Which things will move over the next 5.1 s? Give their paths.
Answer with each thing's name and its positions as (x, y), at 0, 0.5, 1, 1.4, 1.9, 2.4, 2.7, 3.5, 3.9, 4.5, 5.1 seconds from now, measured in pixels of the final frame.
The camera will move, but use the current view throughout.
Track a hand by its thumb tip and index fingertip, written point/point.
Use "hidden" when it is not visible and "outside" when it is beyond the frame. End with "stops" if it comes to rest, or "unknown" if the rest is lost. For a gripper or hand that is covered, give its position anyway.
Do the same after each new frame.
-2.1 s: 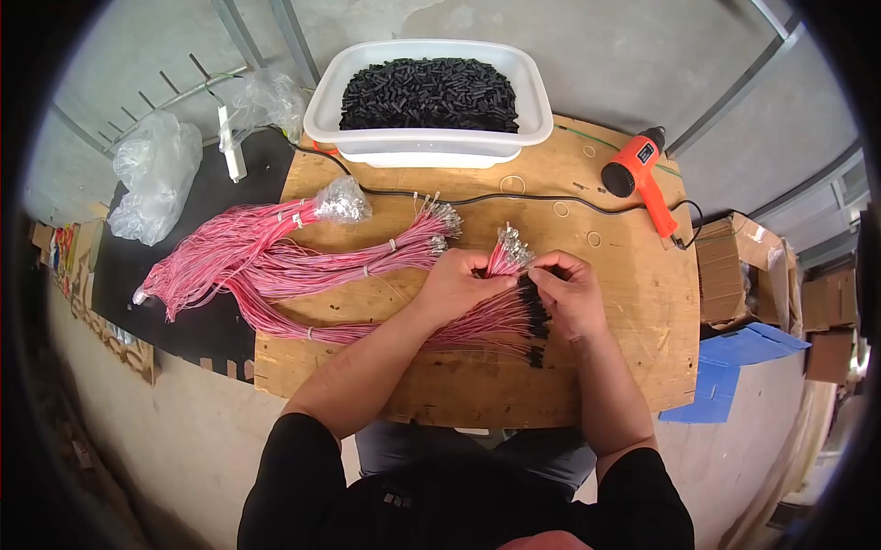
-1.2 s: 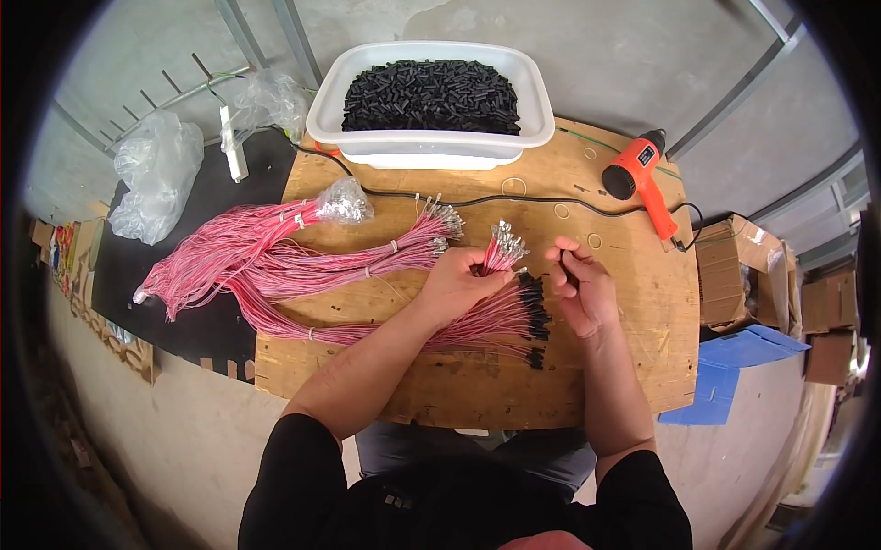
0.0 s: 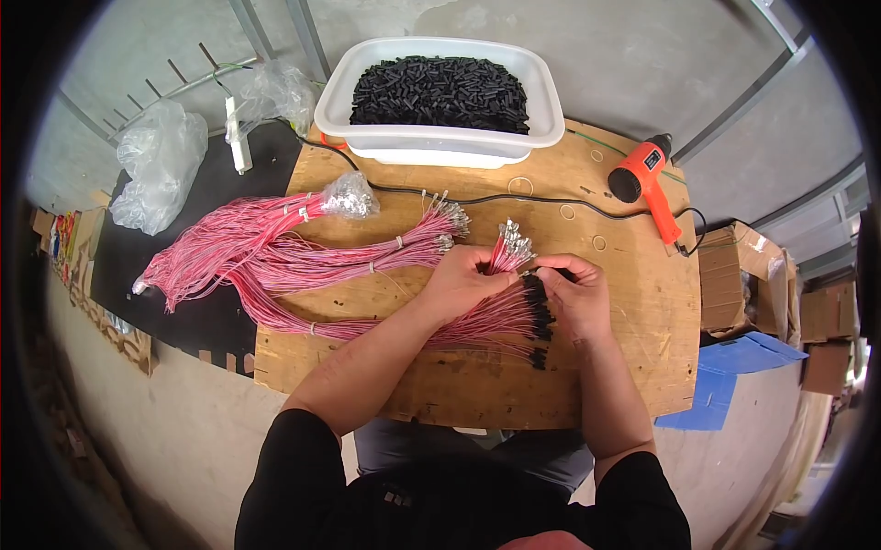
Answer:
right hand: (541, 271)/(537, 261) (539, 270)/(535, 264) (557, 260)/(545, 262) (551, 264)/(537, 266) (572, 254)/(563, 259) (561, 296)/(566, 290) (571, 276)/(570, 276) (543, 267)/(542, 268) (535, 271)/(533, 271) (557, 264)/(552, 258) (558, 260)/(551, 252)

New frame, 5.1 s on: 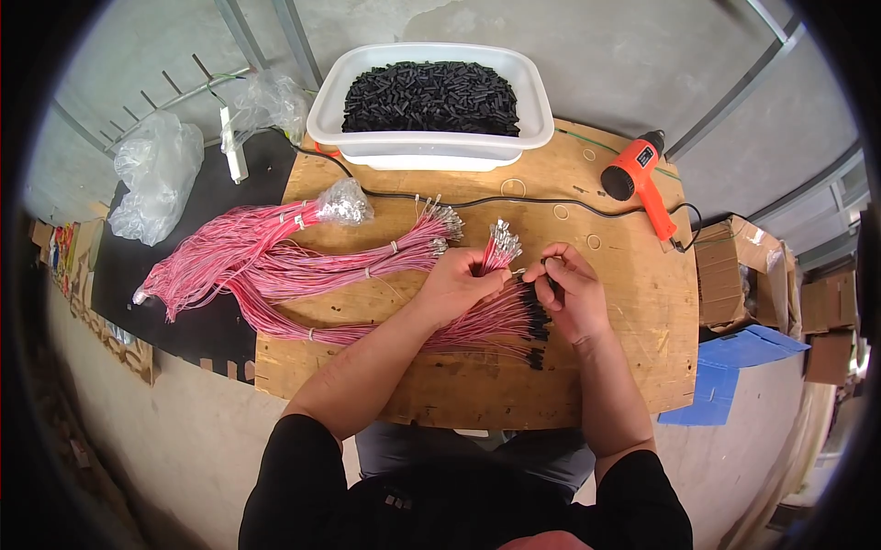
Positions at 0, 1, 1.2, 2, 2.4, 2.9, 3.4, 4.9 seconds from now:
small black sleeve: (545, 260) (528, 269) (529, 269) (525, 275) (531, 273) (528, 278) hidden hidden
right hand: (552, 260)/(545, 253) (534, 275)/(533, 265) (535, 271)/(533, 259) (532, 274)/(528, 267) (550, 262)/(537, 261) (543, 266)/(530, 268) (555, 258)/(546, 260) (567, 254)/(565, 242)

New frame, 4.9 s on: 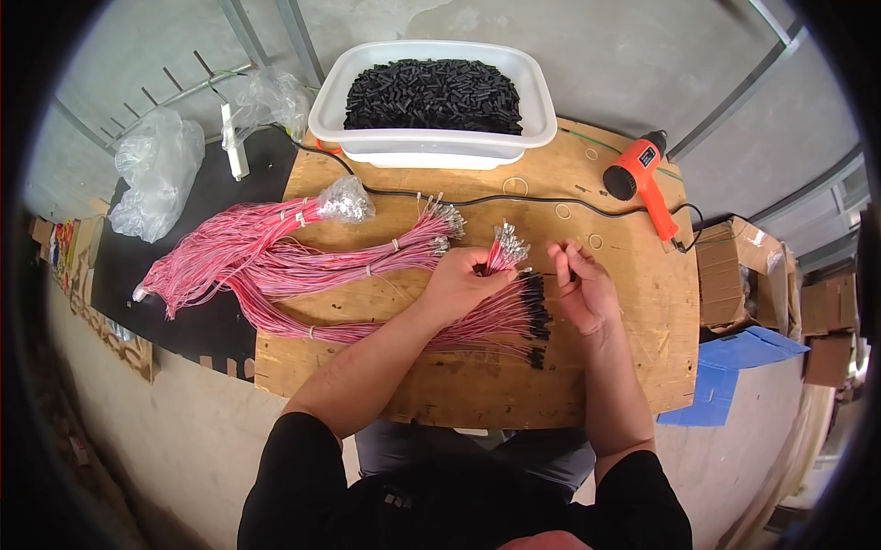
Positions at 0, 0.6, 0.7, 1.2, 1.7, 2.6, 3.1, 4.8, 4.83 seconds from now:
small black sleeve: hidden (555, 252) (551, 256) (537, 268) (534, 269) (536, 267) (535, 273) hidden hidden
right hand: (569, 253)/(567, 242) (563, 254)/(558, 243) (558, 257)/(552, 247) (541, 274)/(538, 262) (538, 273)/(539, 262) (543, 269)/(541, 261) (552, 263)/(539, 265) (543, 265)/(541, 256) (540, 267)/(539, 258)

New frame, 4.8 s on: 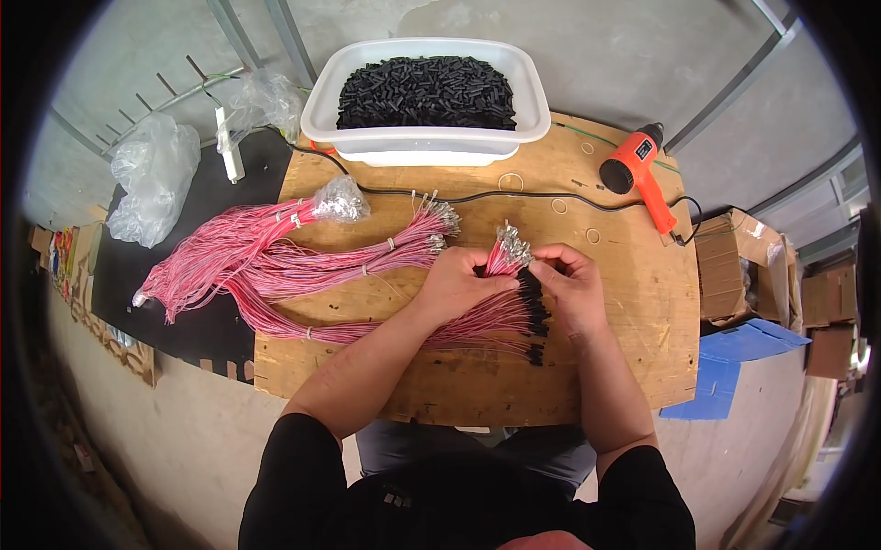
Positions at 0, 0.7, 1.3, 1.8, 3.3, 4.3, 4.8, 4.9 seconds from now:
small black sleeve: hidden hidden hidden (545, 257) (525, 266) (530, 268) (525, 271) (523, 272)
right hand: (537, 263)/(535, 254) (528, 271)/(527, 266) (576, 247)/(571, 231) (543, 264)/(534, 240) (532, 267)/(530, 258) (547, 256)/(533, 260) (537, 261)/(527, 263) (536, 261)/(526, 264)

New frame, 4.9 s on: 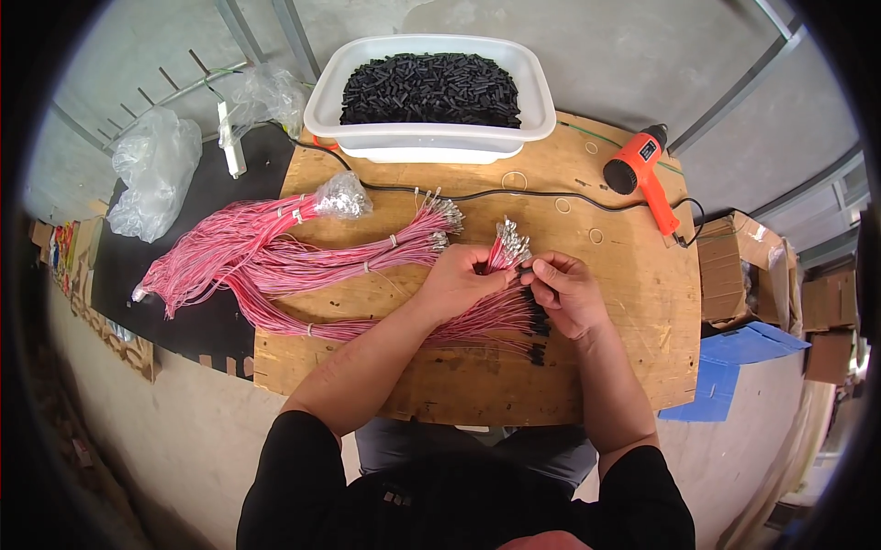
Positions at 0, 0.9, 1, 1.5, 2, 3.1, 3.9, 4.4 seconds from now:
right hand: (540, 260)/(529, 263) (543, 259)/(530, 263) (551, 253)/(540, 257) (543, 258)/(538, 252) (534, 266)/(530, 262) (601, 236)/(593, 227) (577, 243)/(572, 232) (567, 245)/(556, 244)

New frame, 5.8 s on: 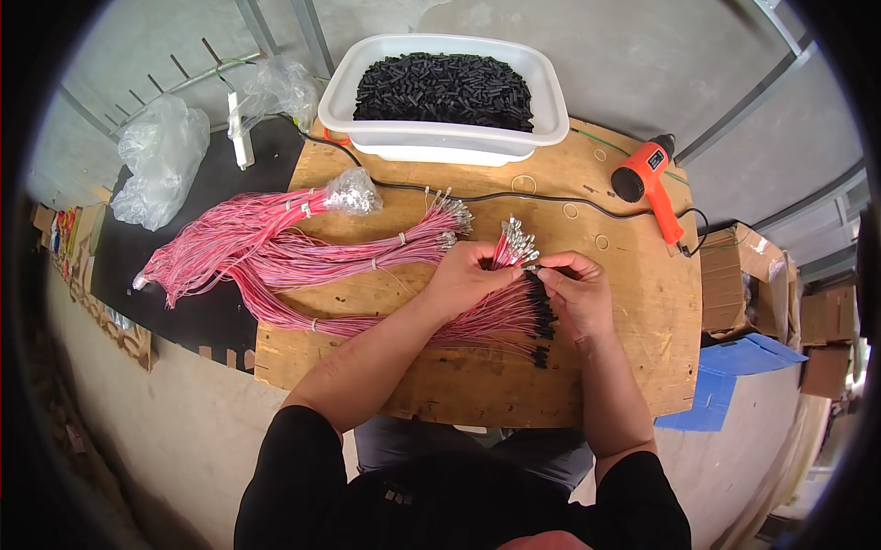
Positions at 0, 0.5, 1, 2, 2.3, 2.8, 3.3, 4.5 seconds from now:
right hand: (542, 273)/(543, 262) (543, 270)/(541, 261) (544, 270)/(542, 261) (557, 261)/(543, 262) (554, 262)/(540, 263) (551, 265)/(551, 260) (543, 266)/(544, 266) (567, 255)/(559, 250)

